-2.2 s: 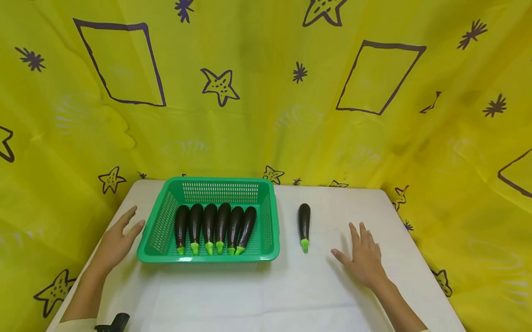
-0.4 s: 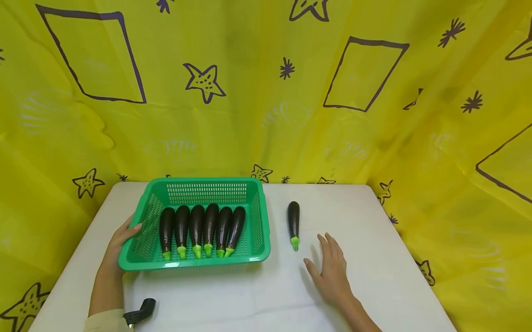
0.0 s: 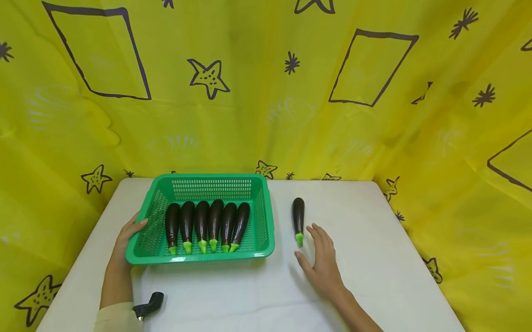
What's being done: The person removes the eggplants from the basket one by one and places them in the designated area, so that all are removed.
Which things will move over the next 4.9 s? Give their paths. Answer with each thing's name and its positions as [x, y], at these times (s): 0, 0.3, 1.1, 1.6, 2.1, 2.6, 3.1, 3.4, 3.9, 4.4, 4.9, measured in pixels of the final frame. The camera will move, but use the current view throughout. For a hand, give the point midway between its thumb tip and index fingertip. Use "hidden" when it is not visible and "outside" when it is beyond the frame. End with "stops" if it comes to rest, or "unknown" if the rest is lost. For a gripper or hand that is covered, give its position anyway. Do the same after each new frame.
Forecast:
right hand: [306, 241] [300, 239] [286, 228] [278, 224] [268, 219] [258, 213] [249, 209] [246, 206] [237, 203] [232, 206] [232, 209]

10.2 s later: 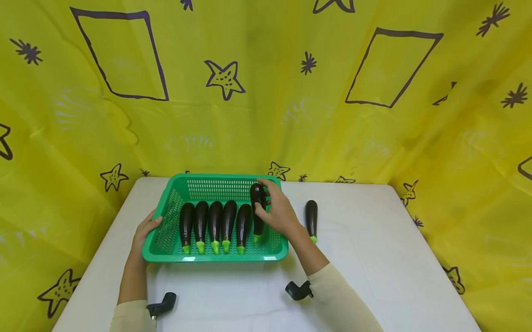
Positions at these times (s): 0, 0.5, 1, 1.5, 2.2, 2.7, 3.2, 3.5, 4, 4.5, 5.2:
dark purple eggplant with green stem: [258, 210] [267, 204] [282, 207] [295, 210] [319, 227] [325, 227] stops
right hand: [260, 192] [273, 185] [287, 186] [302, 189] [323, 207] [332, 208] [336, 206] stops

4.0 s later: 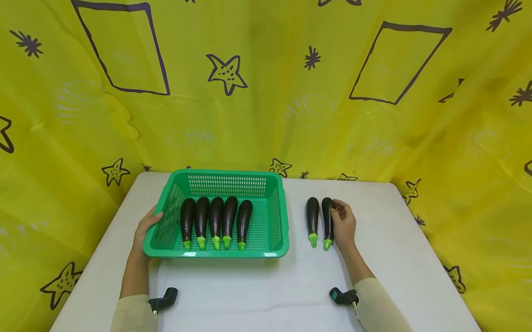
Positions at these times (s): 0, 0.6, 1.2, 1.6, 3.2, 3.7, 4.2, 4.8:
right hand: [339, 206] [337, 206] [338, 206] [337, 206] [336, 199] [309, 203] [289, 204] [267, 196]

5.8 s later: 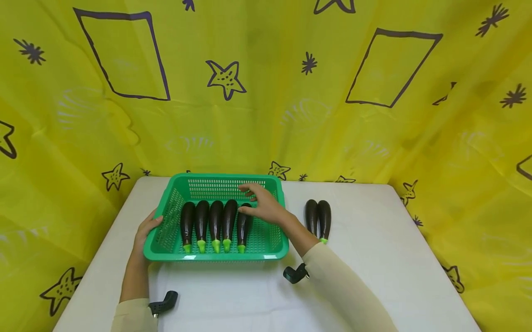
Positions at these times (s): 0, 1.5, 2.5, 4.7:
right hand: [242, 199] [244, 209] [243, 211] [243, 199]

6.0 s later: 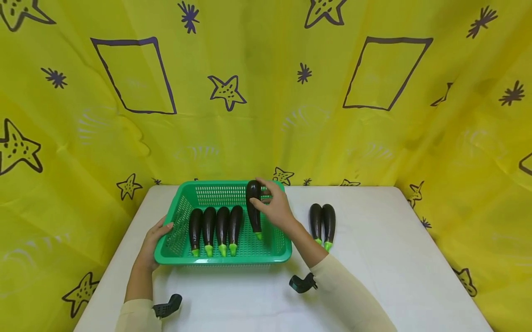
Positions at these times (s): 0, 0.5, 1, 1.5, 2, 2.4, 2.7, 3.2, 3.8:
dark purple eggplant with green stem: [254, 207] [269, 208] [288, 212] [303, 218] [318, 221] [329, 222] [336, 225] [341, 228] [342, 228]
right hand: [257, 188] [274, 187] [294, 189] [309, 196] [326, 201] [338, 202] [346, 206] [351, 210] [351, 212]

